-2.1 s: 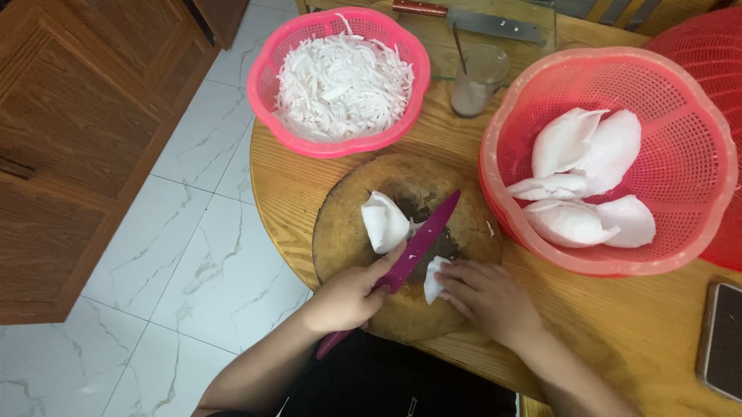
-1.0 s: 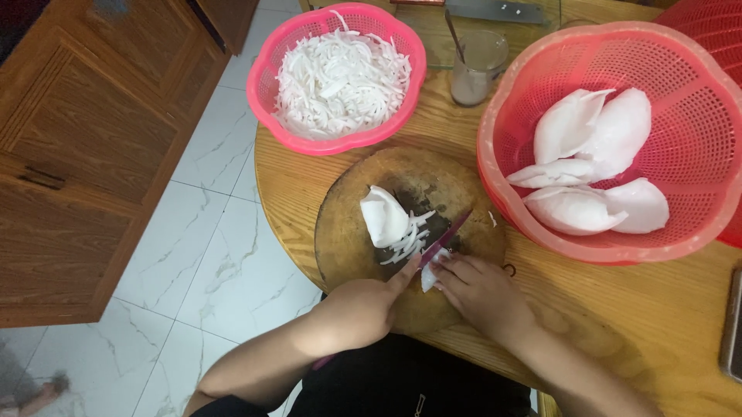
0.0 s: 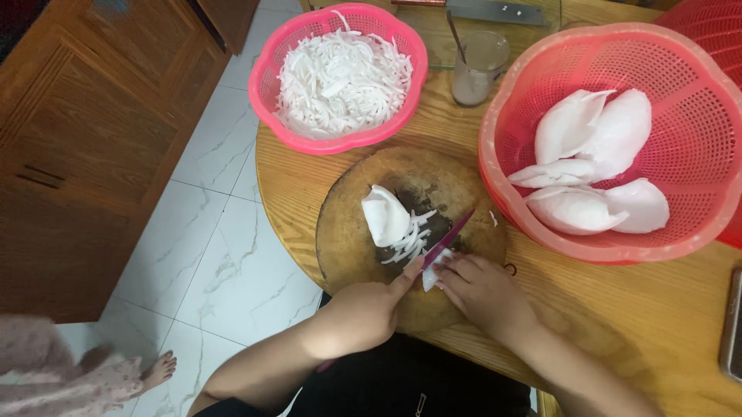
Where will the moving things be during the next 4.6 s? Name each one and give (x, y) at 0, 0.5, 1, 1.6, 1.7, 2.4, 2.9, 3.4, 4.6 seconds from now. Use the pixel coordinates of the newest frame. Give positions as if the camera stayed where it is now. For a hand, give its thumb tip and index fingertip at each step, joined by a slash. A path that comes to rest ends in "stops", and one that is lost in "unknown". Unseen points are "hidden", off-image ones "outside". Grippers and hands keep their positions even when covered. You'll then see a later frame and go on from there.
purple kitchen knife: (419, 266) (406, 277) (407, 279) (399, 275) (400, 274) (402, 275) (399, 272) (401, 275) (402, 278)
left hand: (388, 312)/(421, 256) (391, 290)/(410, 250) (391, 298)/(411, 255) (386, 292)/(401, 252) (386, 291)/(401, 251) (388, 292)/(404, 253) (385, 288)/(398, 247) (388, 288)/(405, 248) (388, 289)/(407, 248)

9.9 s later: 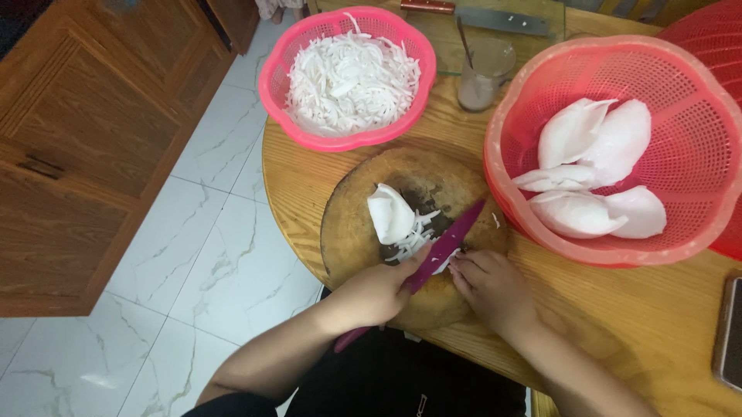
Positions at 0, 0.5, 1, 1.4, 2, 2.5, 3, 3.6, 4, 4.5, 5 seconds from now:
purple kitchen knife: (420, 275) (402, 261) (395, 256) (386, 247) (347, 236) (354, 232) (358, 233) (359, 234) (361, 235) (331, 230) (332, 229)
bunch of thin coconut strips: (415, 236) (423, 265) (425, 252) (417, 246) (408, 250) (408, 250) (400, 244) (409, 259) (410, 269) (415, 202) hidden
left hand: (410, 287)/(426, 248) (386, 282)/(407, 229) (385, 271)/(403, 217) (382, 266)/(381, 210) (353, 253)/(329, 204) (357, 252)/(337, 202) (360, 255)/(340, 205) (362, 256)/(347, 205) (362, 258)/(349, 207) (344, 258)/(313, 214) (346, 257)/(314, 211)
right hand: (452, 269)/(456, 267) (448, 243)/(438, 215) (437, 223)/(428, 214) (427, 235)/(421, 219) (399, 26)/(400, 13) (423, 244)/(414, 216) (397, 269)/(404, 228) (436, 281)/(399, 252) (429, 269)/(412, 263) (431, 219)/(413, 207) (358, 94)/(359, 47)

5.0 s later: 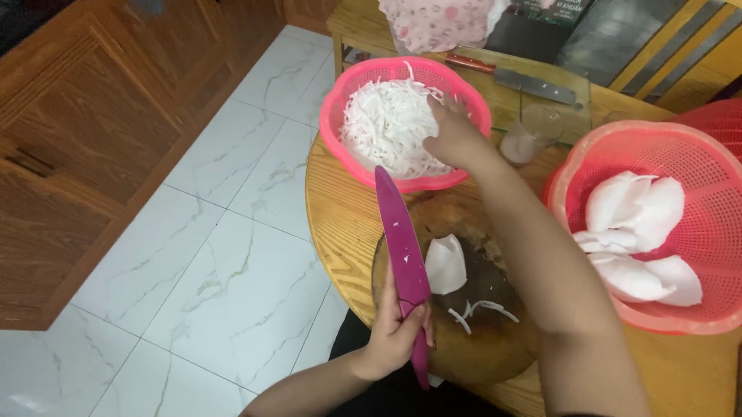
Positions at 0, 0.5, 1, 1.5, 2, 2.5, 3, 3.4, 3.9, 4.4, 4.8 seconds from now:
purple kitchen knife: (409, 276) (414, 277) (417, 279) (423, 277) (422, 278) (419, 282) (417, 282) (414, 281) (420, 278) (455, 319) (442, 302)
large curved white coconut piece: (445, 264) (445, 264) (445, 264) (445, 264) (445, 264) (445, 264) (445, 264) (445, 264) (450, 269) (487, 290) (491, 285)
few thin coconut strips: (481, 312) (473, 312) (474, 317) (459, 331) (490, 303) hidden hidden hidden hidden hidden hidden
left hand: (422, 306)/(392, 255) (427, 309)/(398, 259) (431, 312)/(402, 263) (434, 313)/(410, 264) (432, 312)/(408, 263) (429, 309)/(406, 261) (431, 314)/(405, 263) (425, 311)/(400, 261) (430, 307)/(405, 256) (413, 358)/(451, 309) (413, 343)/(440, 291)
right hand: (429, 141)/(432, 97) (502, 318)/(492, 304) (477, 324)/(462, 301) (472, 329)/(470, 332) (508, 306)/(496, 304) (436, 166)/(439, 134) (486, 329)/(481, 321) (439, 176)/(439, 156) (455, 266)/(448, 244) (498, 294)/(503, 273) (501, 296)/(507, 272)

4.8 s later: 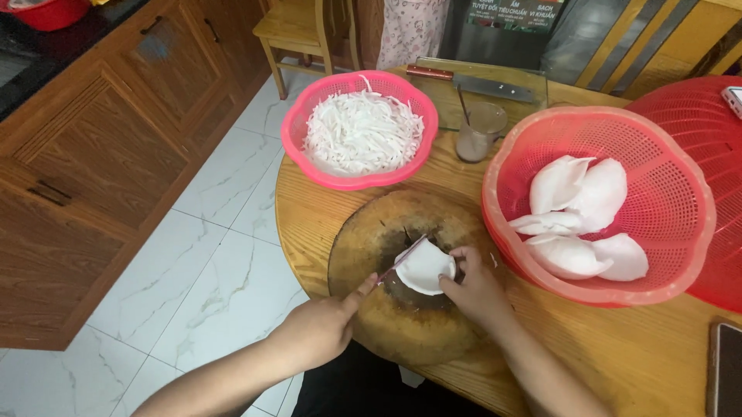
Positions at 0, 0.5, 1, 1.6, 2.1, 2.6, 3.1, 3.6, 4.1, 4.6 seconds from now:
purple kitchen knife: (376, 284) (383, 297) (390, 292) (389, 290) (382, 265) (383, 269) (412, 283) (408, 288) (413, 281) (415, 285)
large curved white coconut piece: (425, 268) (425, 274) (431, 270) (441, 276) (446, 282) (445, 287) (439, 293) stops
left hand: (347, 321)/(375, 274) (351, 330)/(391, 288) (359, 323)/(410, 270) (375, 301)/(401, 262) (373, 284)/(386, 237) (379, 284)/(384, 238) (388, 312)/(422, 275) (373, 328)/(413, 284) (388, 314)/(418, 268) (379, 324)/(420, 281)
right hand: (442, 280)/(451, 259) (440, 282)/(450, 258) (440, 281)/(450, 256) (450, 279)/(460, 252) (452, 267)/(454, 271) (450, 270)/(458, 279) (443, 278)/(450, 279) stops

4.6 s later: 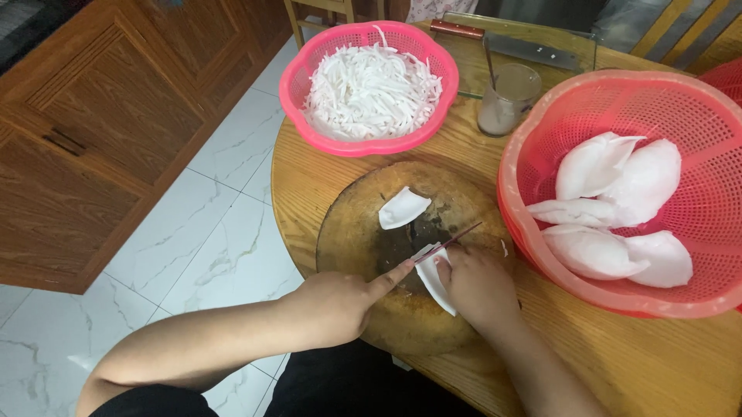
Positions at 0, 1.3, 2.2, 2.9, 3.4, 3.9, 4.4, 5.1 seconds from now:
left hand: (356, 308)/(410, 264) (351, 310)/(408, 264) (373, 292)/(409, 249) (351, 317)/(402, 268) (346, 319)/(398, 273) (376, 298)/(412, 252) (359, 315)/(407, 265) (356, 321)/(403, 272)

